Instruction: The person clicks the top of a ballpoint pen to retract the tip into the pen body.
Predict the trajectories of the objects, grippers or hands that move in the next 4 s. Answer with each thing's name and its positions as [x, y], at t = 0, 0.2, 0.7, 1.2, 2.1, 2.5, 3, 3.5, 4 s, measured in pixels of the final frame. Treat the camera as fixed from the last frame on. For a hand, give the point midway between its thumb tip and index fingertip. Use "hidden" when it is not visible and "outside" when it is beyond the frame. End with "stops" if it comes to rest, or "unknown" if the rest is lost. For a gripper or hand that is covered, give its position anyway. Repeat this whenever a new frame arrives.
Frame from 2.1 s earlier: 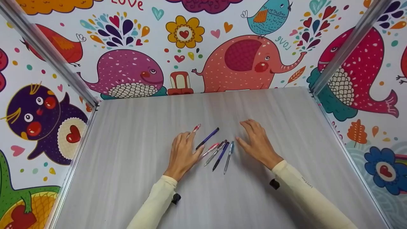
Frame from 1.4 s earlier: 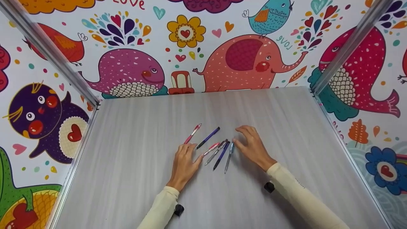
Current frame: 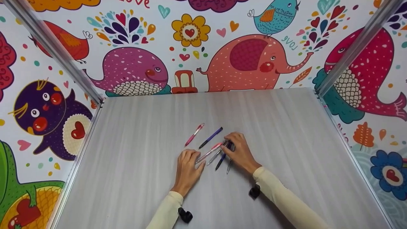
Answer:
red ballpoint pen: [209, 153] [209, 153] [209, 153] [210, 152] [214, 149] [216, 148] [219, 148] [221, 152] [223, 156]
left hand: [203, 161] [203, 161] [204, 162] [204, 162] [206, 159] [211, 159] [218, 163] [223, 167] [225, 168]

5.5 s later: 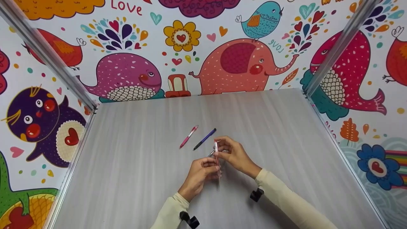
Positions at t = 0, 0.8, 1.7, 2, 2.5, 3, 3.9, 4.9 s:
red ballpoint pen: [218, 157] [217, 157] [216, 154] [215, 154] [215, 157] [211, 162] [202, 168] [199, 173]
left hand: [219, 168] [218, 168] [211, 166] [209, 167] [207, 166] [202, 169] [192, 175] [188, 178]
right hand: [213, 150] [215, 148] [222, 148] [224, 150] [226, 154] [222, 160] [214, 168] [211, 174]

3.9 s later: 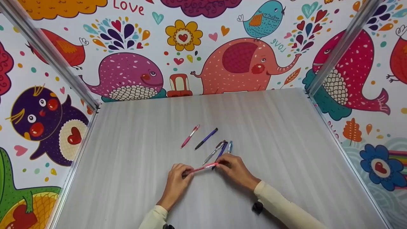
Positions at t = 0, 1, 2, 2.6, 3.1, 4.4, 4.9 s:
red ballpoint pen: [203, 168] [199, 173] [199, 173] [200, 175] [200, 177] [205, 177] [205, 177]
left hand: [194, 175] [189, 178] [189, 180] [189, 181] [189, 183] [191, 178] [198, 170]
right hand: [215, 168] [212, 174] [211, 176] [211, 177] [212, 178] [217, 169] [225, 154]

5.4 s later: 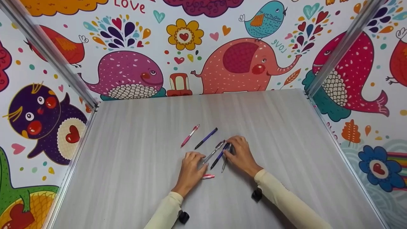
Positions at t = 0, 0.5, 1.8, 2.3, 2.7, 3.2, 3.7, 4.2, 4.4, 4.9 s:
clear and black ballpoint pen: [214, 153] [214, 153] [214, 152] [214, 148] [216, 145] [220, 147] [222, 149] stops
left hand: [206, 163] [209, 162] [209, 161] [208, 158] [212, 158] [218, 160] [223, 164] stops
right hand: [225, 150] [223, 149] [222, 148] [221, 144] [221, 141] [220, 143] [221, 144] stops

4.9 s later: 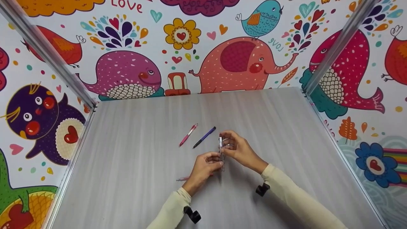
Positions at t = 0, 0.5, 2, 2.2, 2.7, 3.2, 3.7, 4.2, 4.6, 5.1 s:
clear and black ballpoint pen: [221, 149] [222, 150] [222, 152] [222, 153] [226, 153] [231, 155] [241, 154] [246, 155] [247, 157] [249, 157]
left hand: [223, 163] [223, 164] [217, 162] [216, 161] [218, 159] [224, 159] [230, 158] [235, 157] [238, 158] [241, 158]
right hand: [219, 146] [220, 146] [232, 147] [232, 148] [236, 152] [244, 155] [251, 156] [256, 158] [259, 160] [261, 161]

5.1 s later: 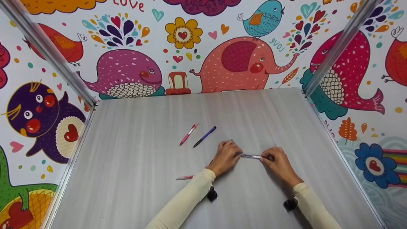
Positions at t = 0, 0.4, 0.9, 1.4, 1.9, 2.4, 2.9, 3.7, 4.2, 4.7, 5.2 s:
clear and black ballpoint pen: [251, 156] [252, 156] [250, 155] [241, 154] stops
left hand: [241, 158] [242, 158] [239, 154] [229, 154] [223, 156] [217, 159] [216, 161] stops
right hand: [261, 161] [262, 161] [259, 158] [255, 155] [249, 154] [243, 153] [239, 153] [230, 148] stops

